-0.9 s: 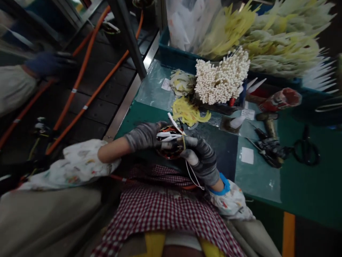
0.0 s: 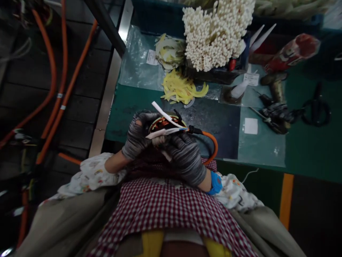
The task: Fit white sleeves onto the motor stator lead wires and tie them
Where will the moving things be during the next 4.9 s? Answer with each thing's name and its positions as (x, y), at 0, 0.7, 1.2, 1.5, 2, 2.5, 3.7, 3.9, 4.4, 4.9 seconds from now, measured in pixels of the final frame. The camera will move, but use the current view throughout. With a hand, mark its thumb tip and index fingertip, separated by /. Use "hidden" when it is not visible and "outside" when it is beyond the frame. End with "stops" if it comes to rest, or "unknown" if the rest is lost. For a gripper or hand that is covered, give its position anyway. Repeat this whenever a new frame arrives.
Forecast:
motor stator with white-sleeved leads and orange cable: (166, 131) (164, 135) (169, 135) (174, 135) (181, 135) (181, 135) (187, 130) (186, 129) (184, 127) (173, 120)
white tie string: hidden hidden (184, 165) (184, 163) (183, 168) (181, 169) (187, 167) (186, 166) (187, 165) (177, 156)
left hand: (166, 137)/(158, 118) (160, 151)/(154, 120) (167, 148)/(156, 120) (170, 149)/(163, 125) (171, 153)/(171, 128) (180, 152)/(170, 121) (181, 141)/(180, 112) (179, 141)/(178, 113) (178, 135)/(177, 107) (170, 128)/(177, 127)
right hand: (161, 145)/(156, 140) (161, 147)/(155, 145) (176, 141)/(174, 126) (179, 140)/(185, 117) (179, 151)/(178, 136) (175, 150)/(178, 128) (191, 139)/(193, 120) (191, 140)/(189, 127) (187, 137)/(180, 129) (188, 119)/(181, 118)

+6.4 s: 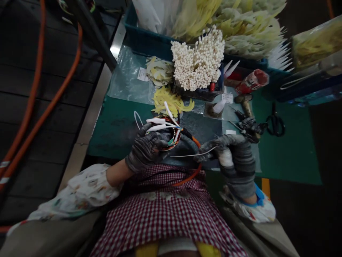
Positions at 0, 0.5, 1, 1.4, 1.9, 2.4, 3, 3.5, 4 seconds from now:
motor stator with white-sleeved leads and orange cable: (164, 133) (164, 134) (164, 134) (164, 134) (162, 137) (164, 136) (165, 137) (161, 134) (157, 134)
white tie string: (192, 154) (186, 158) (181, 160) (180, 158) (177, 154) (172, 150) (173, 147) hidden hidden
left hand: (167, 148)/(169, 145) (172, 149)/(167, 145) (170, 150)/(167, 146) (170, 150)/(167, 145) (170, 149)/(170, 144) (171, 149)/(170, 143) (169, 149)/(170, 145) (160, 146)/(166, 145) (140, 145)/(150, 144)

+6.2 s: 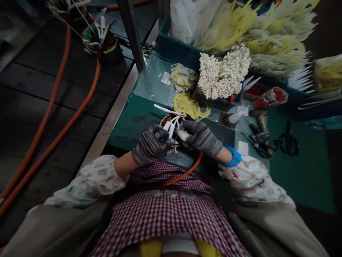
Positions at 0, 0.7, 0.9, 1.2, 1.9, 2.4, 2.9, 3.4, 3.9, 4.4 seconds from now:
motor stator with white-sleeved leads and orange cable: (174, 130) (175, 131) (175, 131) (173, 131) (175, 130) (178, 137) (179, 145) (182, 145) (197, 142) (200, 139)
small white glue bottle: (235, 117) (235, 117) (235, 117) (235, 115) (236, 112) (187, 158) (185, 164) (191, 163) (206, 159) (213, 152)
white tie string: (175, 149) (176, 144) (176, 141) (176, 139) (176, 152) (177, 162) (179, 174) (181, 171) (191, 171) (203, 166)
left hand: (174, 146)/(172, 141) (169, 147)/(169, 143) (171, 146)/(169, 143) (174, 145)/(170, 145) (177, 126)/(177, 116) (181, 134)/(179, 120) (176, 152)/(180, 135) (180, 152)/(187, 135) (206, 141)/(207, 127) (214, 132)/(212, 125)
right hand: (175, 132)/(176, 136) (175, 150)/(173, 148) (172, 156)/(171, 153) (174, 132)/(169, 133) (234, 115)/(236, 115) (186, 161)/(186, 153) (181, 164)/(179, 159) (187, 163)/(184, 159) (200, 158)/(197, 156) (207, 149)/(209, 150)

